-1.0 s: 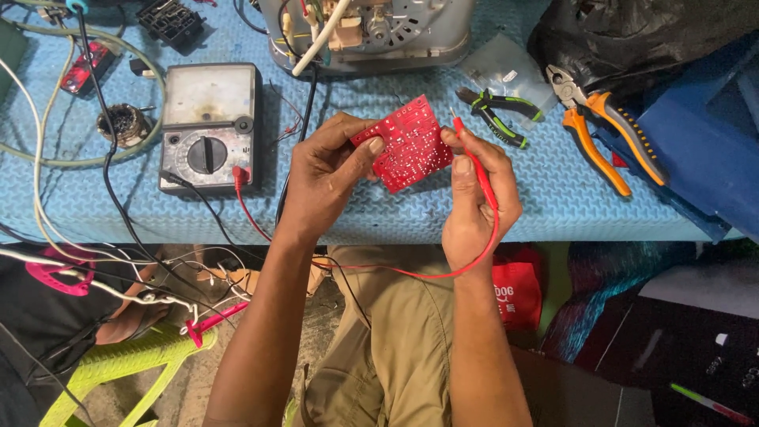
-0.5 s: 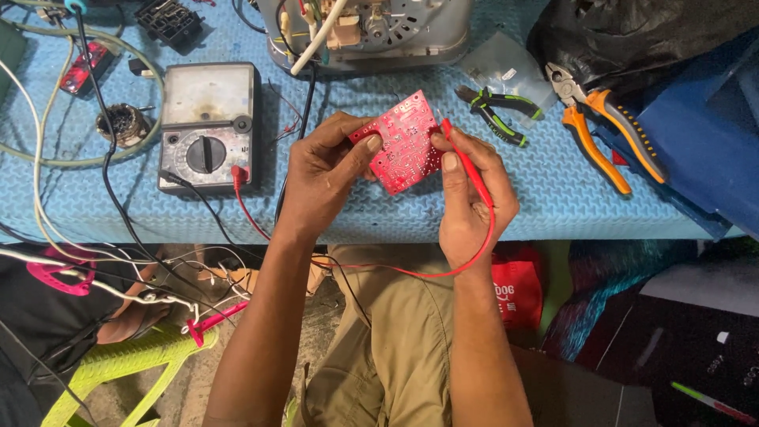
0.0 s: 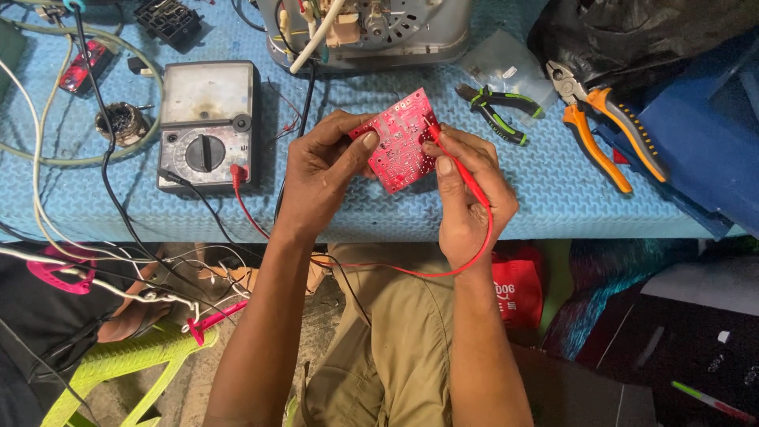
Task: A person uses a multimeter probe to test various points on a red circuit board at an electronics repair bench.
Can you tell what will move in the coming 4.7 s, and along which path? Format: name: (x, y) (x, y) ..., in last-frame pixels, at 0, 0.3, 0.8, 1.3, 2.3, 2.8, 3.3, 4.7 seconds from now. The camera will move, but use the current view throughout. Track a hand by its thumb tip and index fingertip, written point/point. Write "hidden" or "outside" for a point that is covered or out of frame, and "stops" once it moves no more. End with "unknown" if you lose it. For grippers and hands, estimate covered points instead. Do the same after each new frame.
red circuit board: (400, 141) (400, 141) (401, 141) (400, 142) (396, 141) (389, 144) (383, 143) (339, 130)
red multimeter probe: (458, 167) (455, 166) (454, 166) (455, 168) (451, 165) (447, 168) (452, 162) (404, 143)
left hand: (376, 138)/(380, 119) (377, 141)/(380, 120) (379, 142)/(382, 122) (379, 143)/(382, 124) (378, 146)/(378, 119) (368, 145)/(363, 119) (350, 141)/(358, 117) (326, 98)/(338, 84)
right hand: (441, 160)/(441, 139) (437, 160)/(437, 139) (436, 159)/(435, 139) (437, 159)/(437, 138) (430, 159)/(430, 138) (427, 162)/(432, 140) (433, 157)/(440, 137) (385, 141)/(385, 128)

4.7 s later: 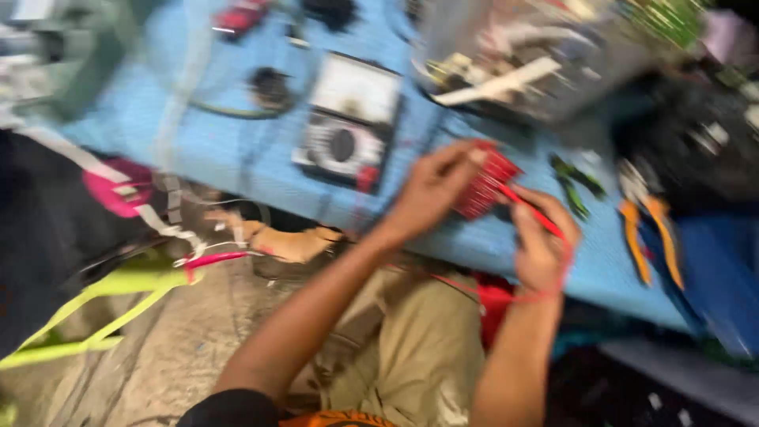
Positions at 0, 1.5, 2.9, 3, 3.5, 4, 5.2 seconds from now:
red circuit board: (484, 181) (506, 185) (510, 201) (510, 201) (510, 202) (508, 202) (503, 199)
red multimeter probe: (531, 211) (554, 221) (575, 224) (575, 225) (573, 225) (573, 222) (558, 218)
left hand: (492, 158)/(494, 144) (505, 168)/(507, 154) (520, 182)/(522, 169) (521, 182)/(522, 170) (520, 183)/(524, 171) (517, 182)/(520, 168) (511, 180)/(517, 174)
right hand: (517, 204)/(516, 191) (540, 218)/(538, 201) (563, 222)/(563, 205) (561, 222)/(562, 206) (558, 220)/(558, 206) (558, 218)/(560, 202) (536, 209)/(541, 197)

